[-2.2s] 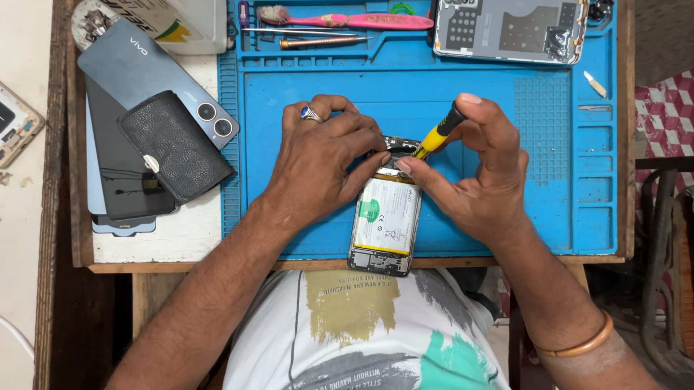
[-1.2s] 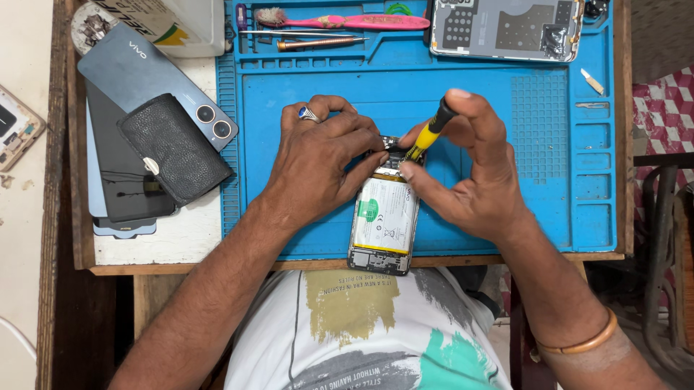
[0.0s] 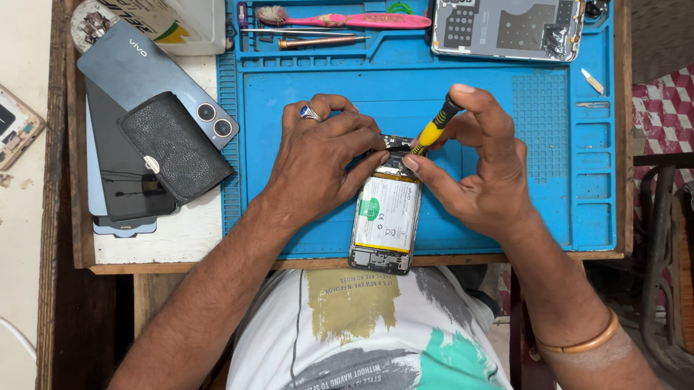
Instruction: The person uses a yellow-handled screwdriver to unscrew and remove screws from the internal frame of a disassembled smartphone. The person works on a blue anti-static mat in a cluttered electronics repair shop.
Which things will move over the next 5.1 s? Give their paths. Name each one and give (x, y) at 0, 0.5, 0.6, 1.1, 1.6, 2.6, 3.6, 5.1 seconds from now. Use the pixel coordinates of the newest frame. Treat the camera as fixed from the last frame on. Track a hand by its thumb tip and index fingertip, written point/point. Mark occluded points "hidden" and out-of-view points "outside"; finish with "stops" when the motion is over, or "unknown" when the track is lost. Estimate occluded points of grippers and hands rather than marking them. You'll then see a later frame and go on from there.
yellow and black screwdriver: (433, 131) (421, 140) (412, 148) (406, 181) (420, 190) (395, 178) (396, 193) (400, 199)
opened smartphone with exposed battery: (387, 207) (372, 222) (369, 222) (367, 243) (371, 259) (359, 236) (369, 247) (372, 243)
left hand: (383, 163)/(377, 151) (365, 177)/(358, 164) (363, 177)/(357, 163) (361, 199)/(356, 187) (363, 214)/(357, 201) (349, 211)/(346, 200) (360, 216)/(357, 204) (366, 217)/(360, 207)
right hand: (408, 160)/(457, 90) (394, 170)/(450, 94) (395, 178)/(443, 106) (382, 204)/(426, 143) (388, 220)/(458, 149) (383, 201)/(417, 144) (389, 220)/(411, 170) (381, 219)/(413, 176)

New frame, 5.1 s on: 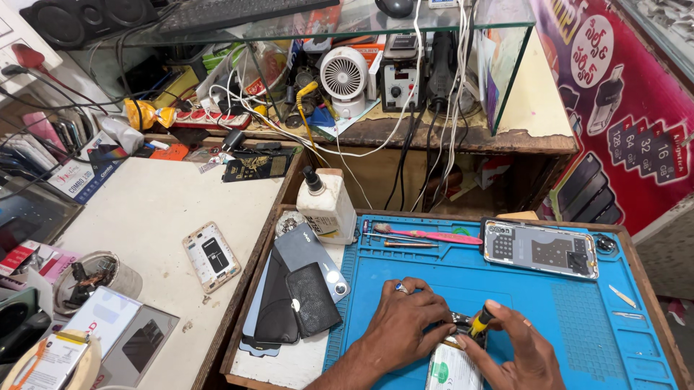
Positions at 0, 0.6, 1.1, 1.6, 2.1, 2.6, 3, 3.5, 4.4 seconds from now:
yellow and black screwdriver: (480, 323) (501, 329) (523, 327) (536, 319) (538, 319) (542, 316) (541, 319) (550, 318) (546, 330)
opened smartphone with exposed battery: (455, 366) (469, 388) (481, 389) (478, 389) (477, 387) (476, 387) (478, 387) (479, 387) (482, 389)
left hand: (450, 333)/(445, 324) (462, 342)/(459, 333) (475, 345)/(469, 337) (472, 346)/(469, 334) (485, 380)/(478, 360) (478, 375)/(474, 364) (487, 378)/(479, 361) (436, 353)/(430, 346) (474, 347)/(470, 336)
right hand: (463, 344)/(490, 300) (493, 353)/(514, 299) (506, 349)/(544, 303) (520, 340)/(570, 294) (515, 341)/(574, 296) (518, 335)/(579, 289) (517, 340)/(577, 292) (524, 338)/(591, 295) (522, 344)/(584, 310)

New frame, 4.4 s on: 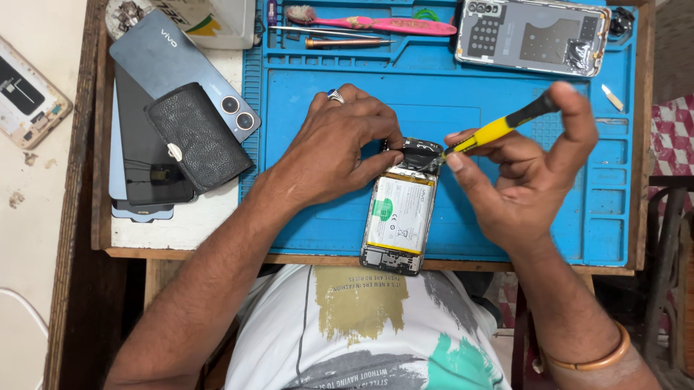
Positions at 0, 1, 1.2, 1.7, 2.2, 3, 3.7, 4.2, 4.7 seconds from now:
yellow and black screwdriver: (493, 131) (518, 134) (515, 133) (519, 132) (529, 126) (555, 114) (556, 116) (512, 126) (501, 107)
opened smartphone with exposed battery: (402, 207) (407, 205) (403, 204) (401, 204) (398, 202) (424, 183) (431, 185) (438, 186) (439, 160)
left hand: (398, 163)/(394, 149) (397, 156)/(395, 149) (391, 151)/(384, 148) (387, 156)/(388, 136) (383, 150)/(393, 132) (394, 138)/(405, 127) (397, 146)/(403, 136) (413, 143)/(420, 127) (406, 121)/(404, 108)
right hand: (458, 153)/(558, 95) (478, 156)/(580, 98) (477, 154)/(575, 95) (486, 157)/(572, 94) (491, 154)/(593, 102) (514, 136)/(635, 91) (514, 135)/(640, 95) (480, 149)/(569, 91) (470, 131)/(559, 74)

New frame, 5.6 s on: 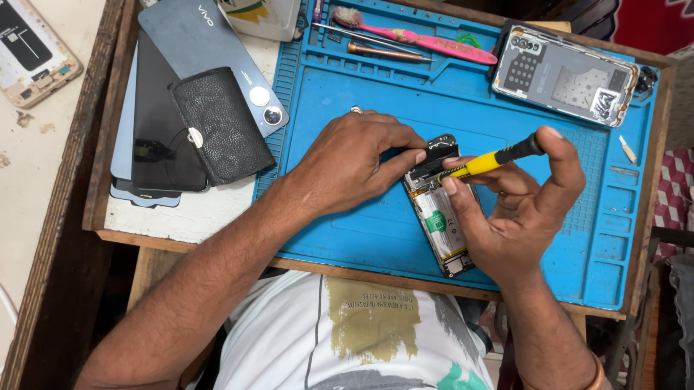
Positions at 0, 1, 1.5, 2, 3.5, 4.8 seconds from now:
yellow and black screwdriver: (483, 164) (474, 167) (462, 174) (472, 170) (458, 168) (443, 172)
left hand: (422, 158)/(418, 150) (402, 181)/(418, 156) (402, 184)/(416, 162) (403, 183)/(417, 161) (403, 186)/(417, 162) (397, 178)/(414, 150)
right hand: (454, 181)/(538, 140) (453, 186)/(525, 142) (443, 192)/(509, 154) (451, 186)/(521, 146) (435, 189)/(497, 132) (418, 193)/(477, 152)

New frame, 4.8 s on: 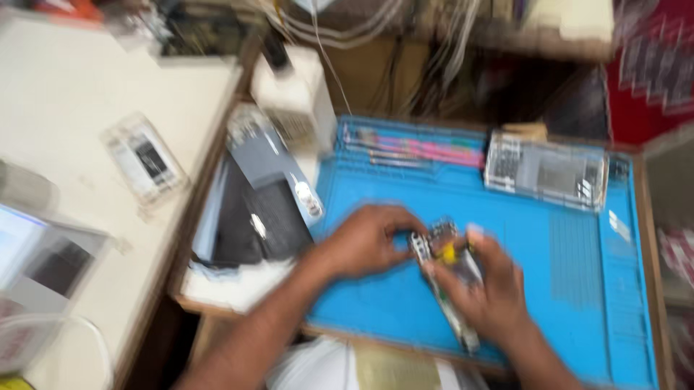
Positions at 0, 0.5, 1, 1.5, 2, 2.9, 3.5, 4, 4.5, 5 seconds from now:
yellow and black screwdriver: (450, 251) (444, 238) (441, 237) (437, 241) (438, 241) (440, 243) (442, 247) (443, 245) (445, 242) (444, 247)
opened smartphone with exposed battery: (451, 282) (444, 261) (445, 261) (444, 260) (445, 262) (447, 264) stops
right hand: (432, 270)/(473, 235) (430, 245)/(463, 220) (422, 246)/(457, 217) (419, 253)/(454, 222) (423, 253)/(453, 223) (426, 251)/(459, 221) (426, 257)/(461, 230) (428, 258)/(457, 227) (424, 259)/(462, 219) (426, 263)/(459, 226)

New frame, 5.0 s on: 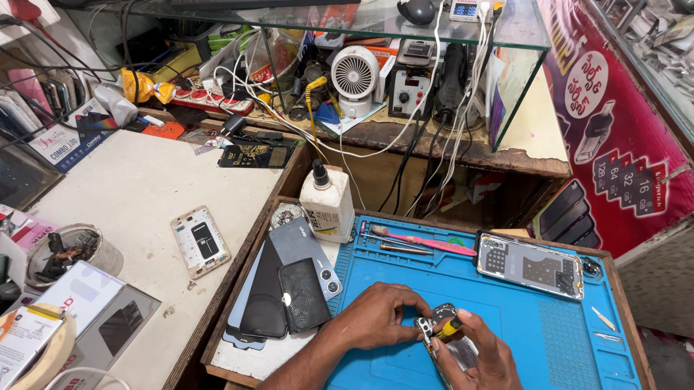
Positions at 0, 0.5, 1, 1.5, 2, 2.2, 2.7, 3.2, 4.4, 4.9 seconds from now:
left hand: (419, 341)/(426, 317) (420, 341)/(425, 318) (418, 340)/(425, 318) (416, 339)/(424, 316) (417, 338)/(424, 317) (422, 348)/(430, 326) (425, 352)/(435, 331) (428, 335)/(445, 324) (428, 333)/(428, 321) (431, 333)/(429, 322)

